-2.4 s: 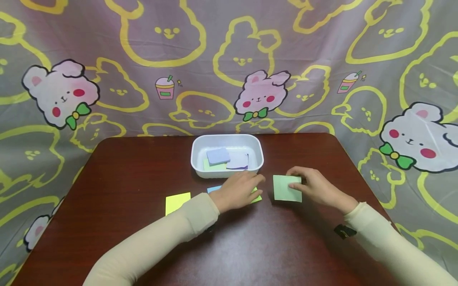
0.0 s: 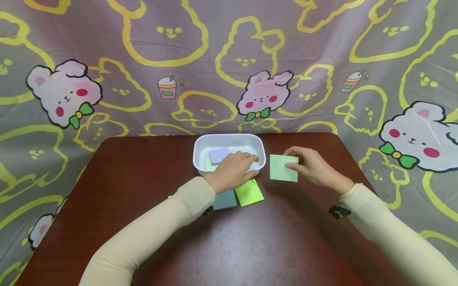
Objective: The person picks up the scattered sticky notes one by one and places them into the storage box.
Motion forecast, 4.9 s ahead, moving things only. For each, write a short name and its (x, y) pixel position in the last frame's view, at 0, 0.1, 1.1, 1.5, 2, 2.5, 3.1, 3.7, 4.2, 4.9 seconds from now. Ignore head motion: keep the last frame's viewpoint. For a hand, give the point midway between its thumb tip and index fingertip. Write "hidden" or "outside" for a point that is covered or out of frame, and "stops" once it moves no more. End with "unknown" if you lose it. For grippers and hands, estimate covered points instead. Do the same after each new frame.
pale green sticky note pad: (284, 168) (283, 167) (274, 160) (270, 157) (263, 156) (258, 154) (251, 151) (247, 152) (245, 153) (242, 156)
left hand: (258, 166) (256, 165) (249, 159) (246, 158) (241, 155) (238, 153) (234, 152) (231, 151) (228, 151) (227, 150)
right hand: (285, 163) (284, 161) (274, 155) (270, 152) (264, 149) (259, 149) (252, 146) (247, 146) (244, 147) (241, 149)

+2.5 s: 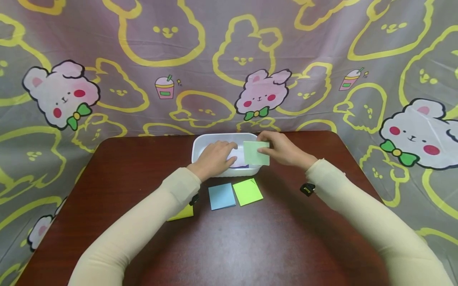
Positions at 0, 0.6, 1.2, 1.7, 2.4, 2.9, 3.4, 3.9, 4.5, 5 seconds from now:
pale green sticky note pad: (256, 153) (250, 151) (246, 151) (244, 153) (241, 155) stops
left hand: (236, 153) (233, 151) (229, 151) stops
right hand: (258, 148) (250, 145) (246, 145) (243, 146) (240, 149) (243, 151) (240, 151) (235, 148) stops

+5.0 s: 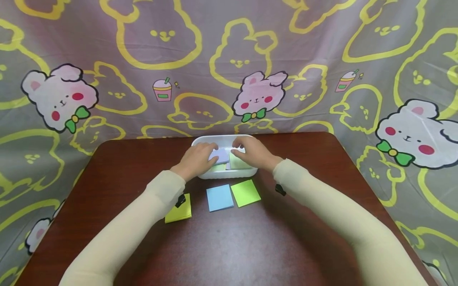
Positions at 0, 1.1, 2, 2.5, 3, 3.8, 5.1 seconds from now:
left hand: (218, 153) (208, 161) (192, 170) (188, 181) (185, 195) (183, 204) (183, 196)
right hand: (232, 150) (228, 161) (221, 174) (217, 185) (213, 195) (210, 200) (208, 196)

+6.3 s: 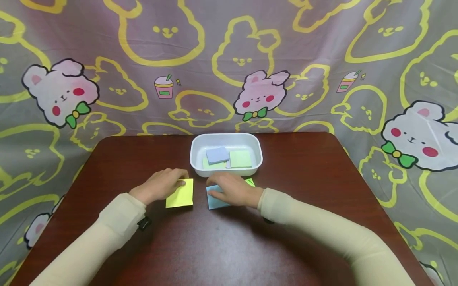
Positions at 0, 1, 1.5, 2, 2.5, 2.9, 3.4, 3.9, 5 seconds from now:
yellow sticky note pad: (180, 192) (181, 183) (181, 173) (185, 167) (188, 161) (191, 158) (197, 155) (202, 151) (208, 152)
left hand: (185, 184) (186, 174) (186, 164) (189, 157) (191, 151) (194, 147) (200, 144) (205, 141) (211, 142)
right hand: (207, 190) (205, 181) (207, 177) (209, 172) (211, 167) (214, 163) (215, 160) (219, 157) (222, 154)

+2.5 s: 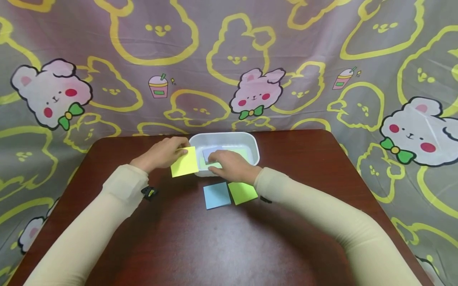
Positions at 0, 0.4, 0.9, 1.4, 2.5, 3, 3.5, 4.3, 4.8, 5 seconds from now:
yellow sticky note pad: (184, 161) (187, 158) (194, 155) (198, 151) (204, 152) (206, 154) (206, 155) stops
left hand: (187, 151) (190, 147) (196, 144) (201, 140) (207, 142) (210, 144) (210, 147) stops
right hand: (208, 166) (210, 162) (212, 160) (215, 157) (219, 154) (220, 154) (221, 154) stops

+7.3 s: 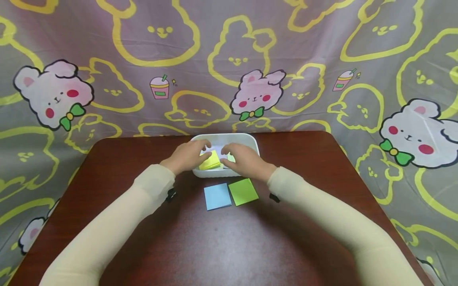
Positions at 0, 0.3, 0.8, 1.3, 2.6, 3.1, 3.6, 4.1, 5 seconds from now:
left hand: (210, 151) (210, 153) (209, 157) (209, 161) (210, 175) (211, 181) (215, 187) (220, 189) (226, 190)
right hand: (221, 158) (223, 160) (225, 166) (227, 170) (232, 185) (235, 188) (239, 189) stops

